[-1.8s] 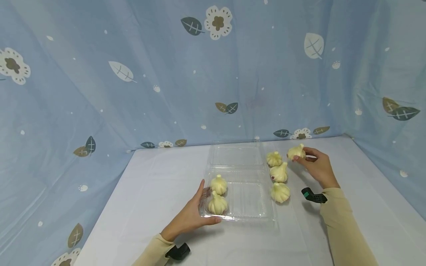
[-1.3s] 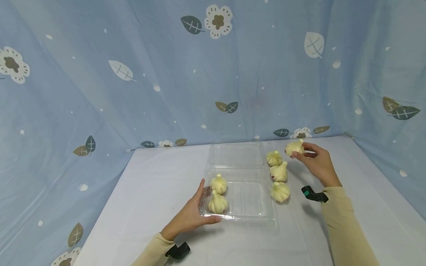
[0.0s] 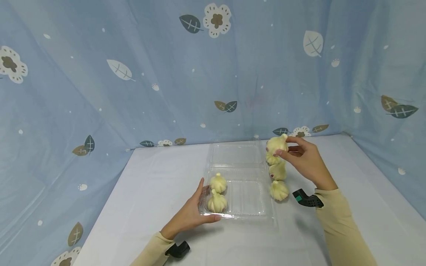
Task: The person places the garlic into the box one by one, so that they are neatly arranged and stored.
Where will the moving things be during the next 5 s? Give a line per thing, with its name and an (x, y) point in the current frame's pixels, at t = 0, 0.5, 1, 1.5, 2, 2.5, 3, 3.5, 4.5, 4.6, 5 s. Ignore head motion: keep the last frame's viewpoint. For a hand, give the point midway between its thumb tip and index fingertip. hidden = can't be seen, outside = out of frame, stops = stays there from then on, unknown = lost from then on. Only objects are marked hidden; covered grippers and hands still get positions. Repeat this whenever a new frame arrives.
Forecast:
garlic bulb: (277, 146) (268, 148) (260, 152) (253, 156) (248, 160) (241, 165) (239, 170) (238, 175) (236, 179) stops
right hand: (281, 146) (271, 149) (263, 152) (256, 156) (249, 160) (243, 166) (240, 170) (238, 175) (236, 181) stops

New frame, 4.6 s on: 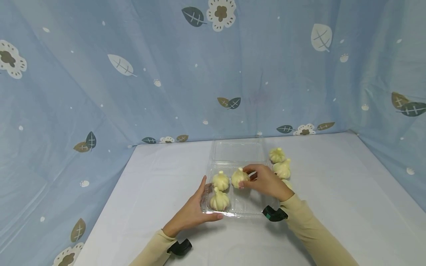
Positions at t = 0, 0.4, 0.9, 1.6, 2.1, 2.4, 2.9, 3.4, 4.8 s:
right hand: (239, 180) (238, 182) (238, 184) (239, 186) (238, 186) (239, 185) (244, 175) (264, 153) (291, 141)

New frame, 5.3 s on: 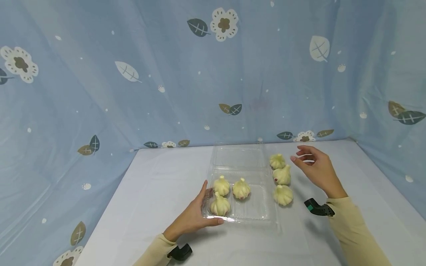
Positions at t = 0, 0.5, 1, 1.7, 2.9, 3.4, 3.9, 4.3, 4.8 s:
garlic bulb: (282, 176) (282, 176) (282, 176) (281, 175) (282, 171) (283, 168) (280, 166) (277, 166) (271, 169)
right hand: (295, 152) (290, 161) (287, 170) (282, 177) (284, 173) (284, 170) (282, 168) (279, 168) (274, 172)

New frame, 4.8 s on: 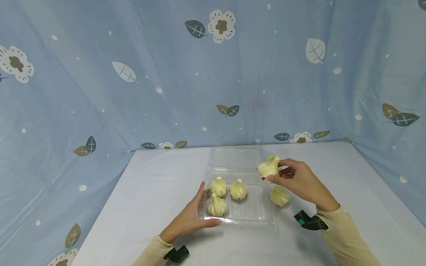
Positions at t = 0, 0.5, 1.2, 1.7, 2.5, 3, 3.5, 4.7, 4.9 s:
garlic bulb: (268, 170) (259, 176) (248, 186) (243, 193) (239, 202) (238, 206) stops
right hand: (271, 173) (261, 181) (248, 190) (243, 197) (239, 207) (238, 210) (238, 212) (239, 207) (242, 196)

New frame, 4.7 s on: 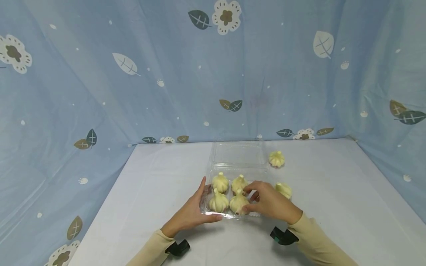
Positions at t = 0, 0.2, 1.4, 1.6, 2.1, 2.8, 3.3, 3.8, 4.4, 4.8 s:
right hand: (241, 203) (245, 192) (289, 171) (291, 176) (287, 184) (284, 188) (282, 191) stops

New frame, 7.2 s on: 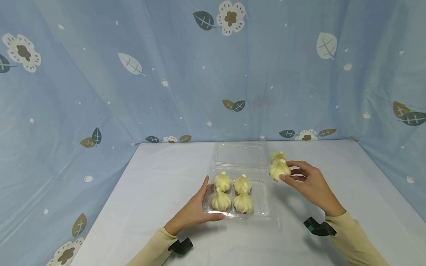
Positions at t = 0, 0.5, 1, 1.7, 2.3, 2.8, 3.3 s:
garlic bulb: (280, 171) (274, 172) (270, 175) (264, 179) (261, 181) (259, 186) (259, 187)
right hand: (283, 171) (277, 172) (271, 175) (265, 180) (261, 182) stops

